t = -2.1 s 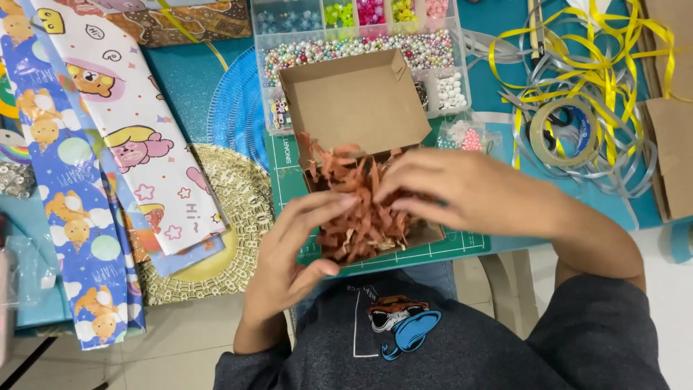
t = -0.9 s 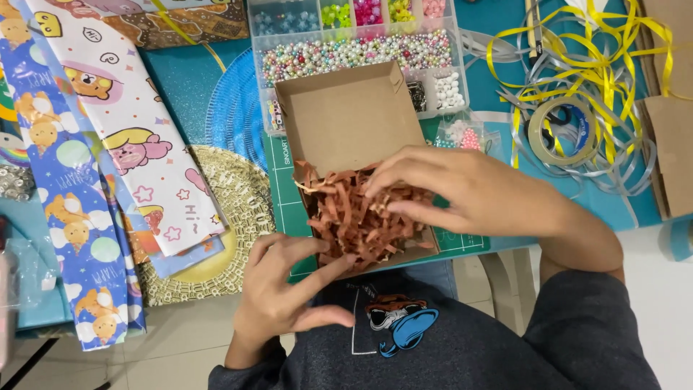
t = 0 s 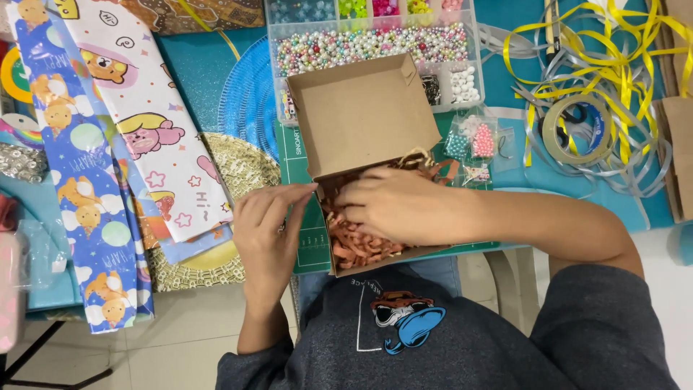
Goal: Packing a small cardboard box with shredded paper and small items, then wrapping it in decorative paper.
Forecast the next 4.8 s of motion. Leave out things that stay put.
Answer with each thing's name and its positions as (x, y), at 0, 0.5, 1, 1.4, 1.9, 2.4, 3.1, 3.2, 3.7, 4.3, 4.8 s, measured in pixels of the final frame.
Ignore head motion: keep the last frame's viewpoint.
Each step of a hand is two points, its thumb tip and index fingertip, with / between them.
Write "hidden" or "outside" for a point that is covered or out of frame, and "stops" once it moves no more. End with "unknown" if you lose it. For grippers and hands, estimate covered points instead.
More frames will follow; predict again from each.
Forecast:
small brown cardboard box: (368, 168) (366, 166) (364, 165) (362, 164) (366, 158) (367, 163) (371, 157) (373, 155) (376, 159) stops
brown shredded paper: (374, 225) (371, 209) (370, 208) (368, 220) (368, 205) (371, 217) (374, 201) (378, 202) (379, 204) (380, 208) (387, 205)
left hand: (307, 196)/(312, 189) (408, 321)/(385, 240) (383, 279)/(329, 253) (374, 289)/(334, 200) (379, 277)/(352, 246) (332, 256)/(311, 189) (362, 295)/(356, 243) (351, 263)/(349, 240) (397, 276)/(363, 241) (368, 273)/(356, 228) (362, 278)/(332, 205)
right hand: (359, 228)/(353, 219) (412, 240)/(382, 222) (428, 237)/(415, 240) (368, 234)/(342, 203) (390, 223)/(381, 219) (391, 218)/(370, 201) (381, 231)/(370, 223) (422, 221)/(403, 213) (417, 247)/(401, 231) (410, 209)/(400, 196) (512, 137)/(508, 130)

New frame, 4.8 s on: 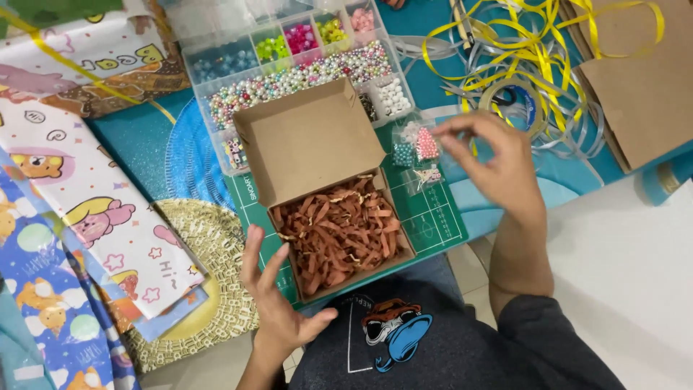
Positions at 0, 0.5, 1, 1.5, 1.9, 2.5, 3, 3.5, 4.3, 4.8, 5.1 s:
small bag of pink beads: (427, 143) (425, 151) (403, 172) (404, 183) (403, 185) (362, 200) (359, 195) stops
small bag of teal beads: (403, 153) (403, 153) (403, 153) (403, 153) (403, 153) (403, 153) (403, 153) (407, 152) (405, 161) (308, 236) (307, 231)
left hand: (332, 312)/(286, 248) (342, 296)/(278, 239) (347, 292)/(286, 245) (345, 288)/(290, 244) (349, 285)/(293, 246) (337, 295)/(289, 251) (330, 295)/(284, 252) (330, 292)/(283, 250) (337, 291)/(288, 252) (328, 275)/(280, 243) (327, 271)/(284, 241)
right hand: (442, 139)/(436, 134) (425, 137)/(431, 133) (405, 165)/(401, 157) (415, 176)/(406, 171) (408, 179)/(403, 177) (363, 189)/(367, 182) (413, 155)/(421, 115) (416, 147)/(410, 138) (416, 170)/(413, 158) (310, 228)/(302, 225) (290, 209)/(302, 211)

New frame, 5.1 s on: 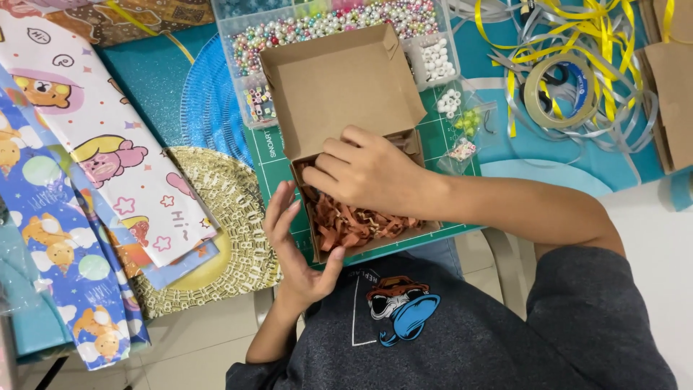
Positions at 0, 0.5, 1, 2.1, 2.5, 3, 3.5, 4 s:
small bag of white beads: (448, 102) (448, 102) (448, 102) (448, 115) (342, 222) (345, 230) stops
small bag of multicolored beads: (460, 153) (460, 153) (460, 153) (460, 153) (460, 153) (460, 153) (458, 155) (480, 157)
left hand: (342, 238)/(300, 202) (330, 244)/(292, 210) (327, 240)/(291, 208) (315, 255)/(298, 214) (326, 259)/(300, 216) (321, 257)/(301, 218) (318, 257)/(295, 220) (325, 253)/(299, 216)
right hand: (310, 168)/(322, 172) (475, 75)/(487, 61) (460, 91)/(455, 80) (469, 117)/(465, 116) (347, 231)/(344, 218) (387, 230)/(368, 217) (442, 186)/(463, 156) (500, 147)/(500, 143)

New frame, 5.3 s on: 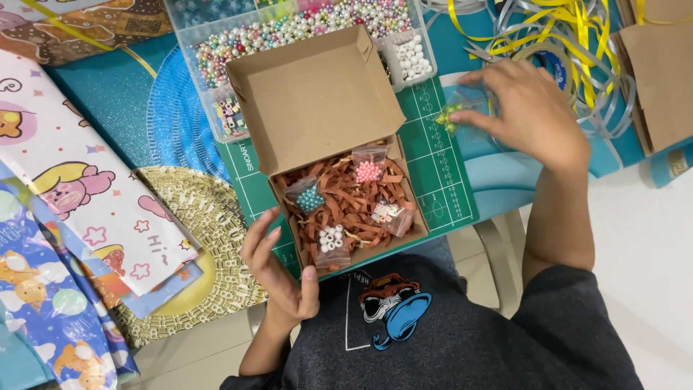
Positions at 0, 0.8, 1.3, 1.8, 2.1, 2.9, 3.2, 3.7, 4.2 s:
small bag of lime green beads: (452, 117) (447, 130) (442, 128) (416, 165) (341, 192) (337, 189) stops
small clear bag with dark cord: (471, 123) (471, 123) (471, 123) (471, 123) (471, 123) (471, 123) (472, 124) (405, 229) (349, 228)
left hand: (308, 268)/(278, 232) (313, 265)/(285, 233) (305, 263)/(278, 230) (310, 265)/(283, 231) (312, 266)/(284, 234) (305, 262)/(278, 228) (296, 260)/(268, 230) (298, 257)/(274, 227) (308, 258)/(282, 226)
right hand: (453, 120)/(462, 82) (440, 136)/(439, 124) (456, 138)/(451, 115) (437, 153)/(430, 149) (336, 178)/(344, 172) (471, 146)/(470, 101) (470, 143)/(464, 100) (420, 237)/(415, 232) (375, 255)/(366, 224)

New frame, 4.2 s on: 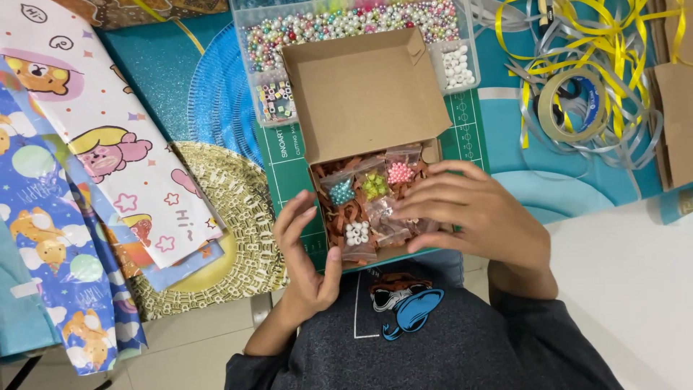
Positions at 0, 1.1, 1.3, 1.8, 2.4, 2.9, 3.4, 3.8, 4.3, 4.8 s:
small brown cardboard box: (371, 152) (416, 193) (411, 200) (391, 203) (388, 188) (390, 185) (389, 188) (390, 187) (387, 189) (381, 188)
left hand: (335, 246)/(314, 211) (332, 231)/(295, 175) (324, 225)/(306, 175) (361, 283)/(308, 218) (331, 243)/(328, 236) (337, 243)/(340, 236) (334, 247)/(333, 241) (339, 246)/(336, 242) (348, 252)/(345, 246) (344, 247)/(341, 244)
right hand: (403, 251)/(398, 219) (441, 164)/(449, 136) (448, 165)/(447, 139) (464, 207)/(466, 177) (444, 232)/(448, 208) (432, 223)/(450, 202) (439, 222)/(449, 208) (440, 220)/(451, 206) (456, 234)/(445, 208) (442, 250)/(453, 184)

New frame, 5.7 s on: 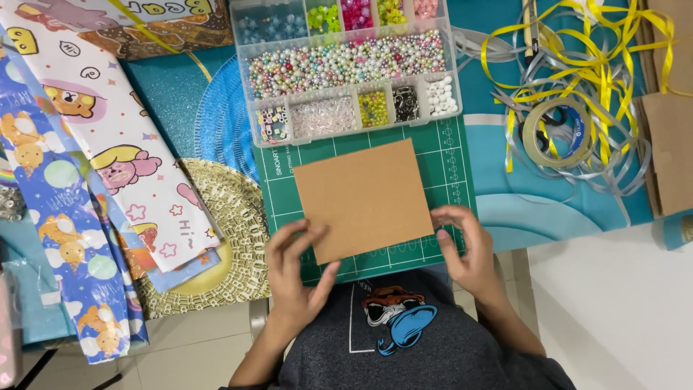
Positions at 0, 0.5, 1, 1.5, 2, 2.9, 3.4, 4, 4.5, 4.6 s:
small brown cardboard box: (364, 200) (374, 196) (579, 144) (590, 123) (579, 133) stops
light blue airplane-print wrapping paper: (115, 211) (115, 211) (115, 211) (115, 211) (115, 211) (92, 183) (33, 255) (371, 153) (340, 169) (340, 169)
left hand: (336, 261)/(317, 230) (342, 252)/(299, 206) (365, 258)/(320, 205) (324, 243)/(278, 207) (226, 204)/(142, 202) (104, 234)/(98, 248) (86, 312)/(72, 340) (371, 254)/(348, 218) outside outside
right hand: (439, 231)/(436, 212) (428, 224)/(428, 180) (625, 188)/(638, 157) (660, 161)/(657, 142) (647, 196)/(659, 195) (581, 196)/(595, 189) (509, 229)/(520, 212) (416, 232)/(431, 186) (391, 215)/(414, 172) (382, 219)/(403, 175)

